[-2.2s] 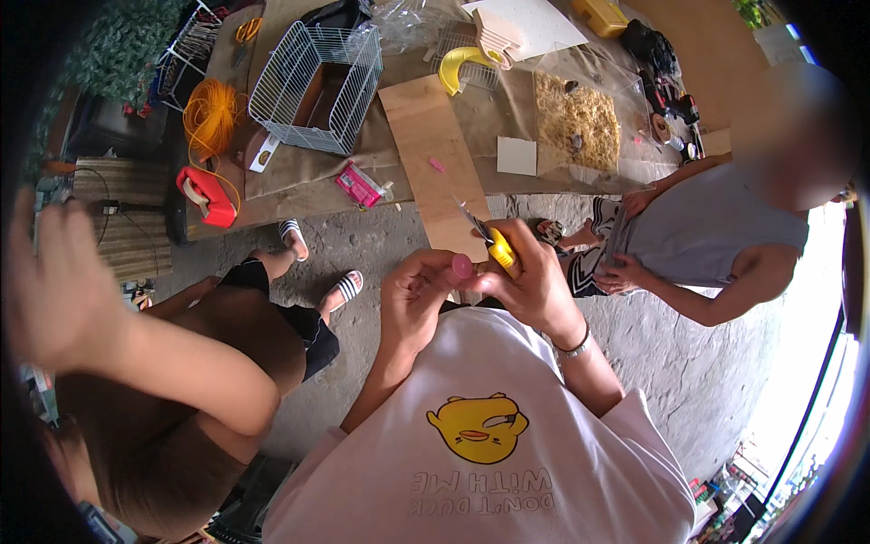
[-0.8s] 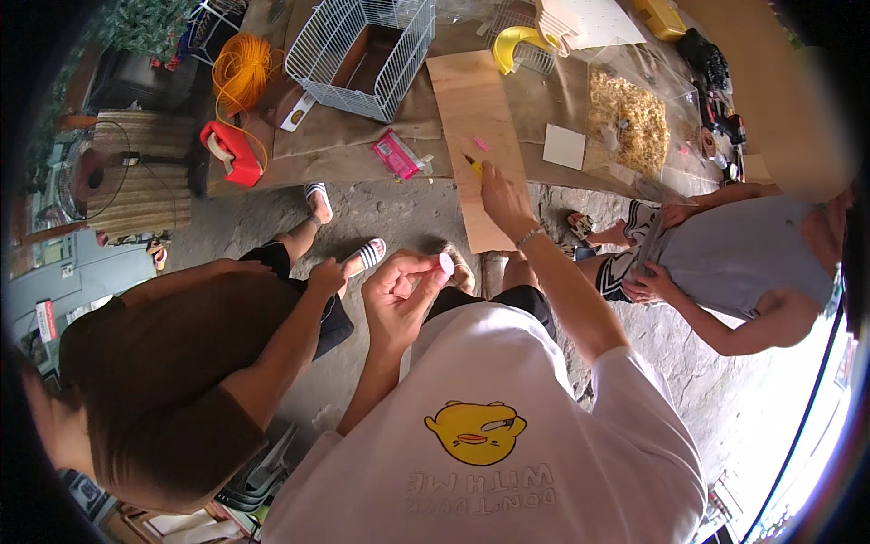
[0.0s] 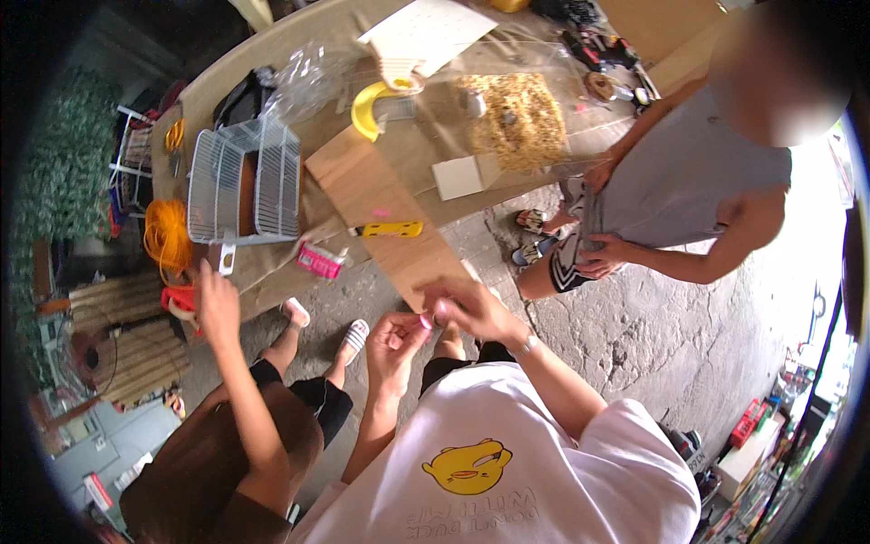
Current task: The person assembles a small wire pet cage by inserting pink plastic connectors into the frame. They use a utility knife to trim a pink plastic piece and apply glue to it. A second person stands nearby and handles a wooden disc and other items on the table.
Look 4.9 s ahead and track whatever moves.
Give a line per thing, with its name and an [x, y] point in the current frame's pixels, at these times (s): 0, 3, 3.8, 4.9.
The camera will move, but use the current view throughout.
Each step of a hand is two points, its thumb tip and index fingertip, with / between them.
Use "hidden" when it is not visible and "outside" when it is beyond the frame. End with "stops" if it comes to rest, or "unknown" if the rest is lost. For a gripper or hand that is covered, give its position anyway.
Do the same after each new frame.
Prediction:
small round pink plastic piece: [427, 321] outside outside outside
left hand: [426, 326]/[417, 320] outside outside outside

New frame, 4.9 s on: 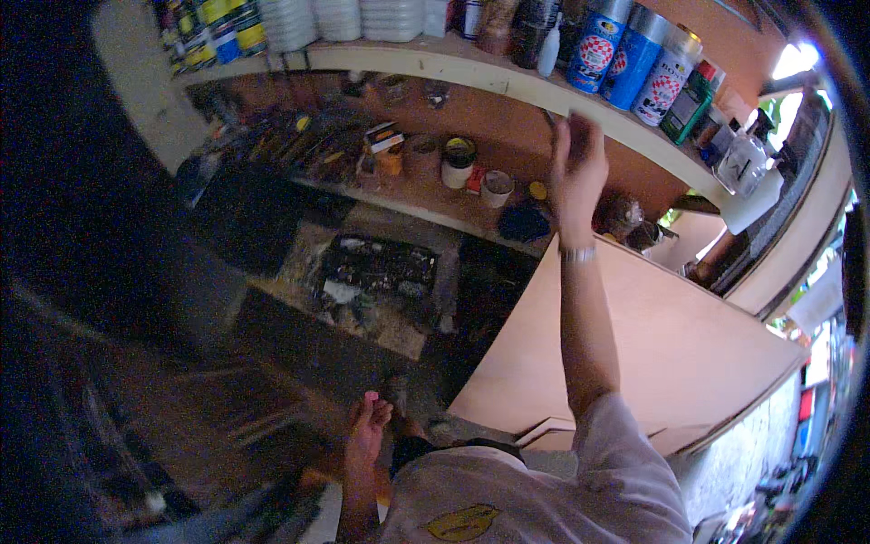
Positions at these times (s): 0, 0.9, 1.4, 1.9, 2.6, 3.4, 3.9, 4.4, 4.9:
small round pink plastic piece: [371, 397] [475, 248] [626, 458] [679, 540] [729, 526] [769, 494] [785, 484] hidden hidden
white glue bottle: [549, 50] [527, 231] [629, 502] outside [737, 532] [779, 495] [787, 490] hidden hidden
left hand: [367, 402]/[373, 401] [467, 242]/[481, 251] [629, 457]/[624, 465] [680, 539]/[675, 543] [730, 524]/[727, 529] [771, 491]/[768, 494] [785, 483]/[784, 485] unknown
right hand: [557, 131]/[568, 122] [509, 254]/[536, 242] [631, 510]/[631, 521] outside [733, 541]/[737, 541] unknown

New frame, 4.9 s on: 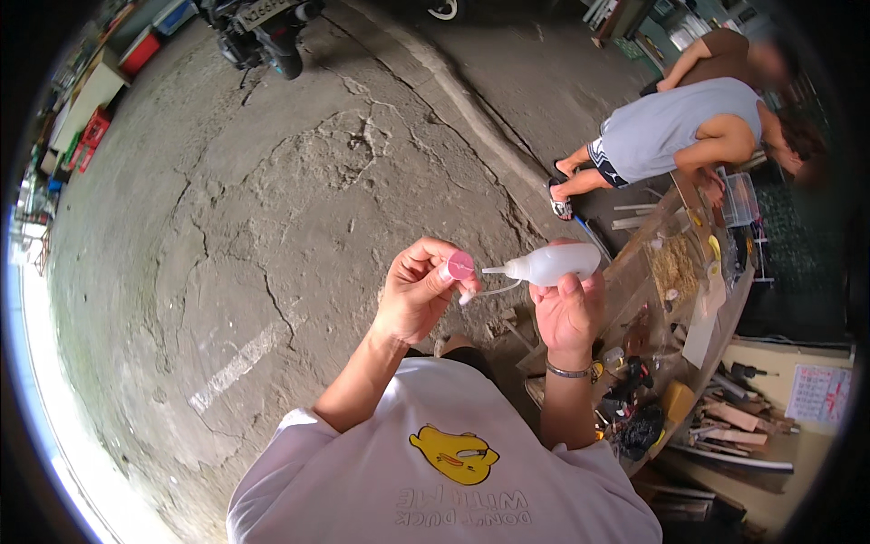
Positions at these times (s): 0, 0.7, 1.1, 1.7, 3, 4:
small round pink plastic piece: [459, 265] [495, 185] [509, 189] [501, 203] [591, 410] [630, 468]
white glue bottle: [553, 264] [579, 193] [588, 197] [566, 227] [615, 467] [679, 408]
left hand: [448, 267]/[453, 259] [486, 178]/[493, 186] [502, 181]/[506, 190] [499, 201]/[503, 204] [594, 410]/[591, 407] [631, 467]/[628, 466]
right hand: [566, 281]/[561, 245] [598, 204]/[584, 179] [604, 207]/[594, 186] [590, 248]/[582, 221] [615, 463]/[617, 467] [675, 408]/[681, 407]

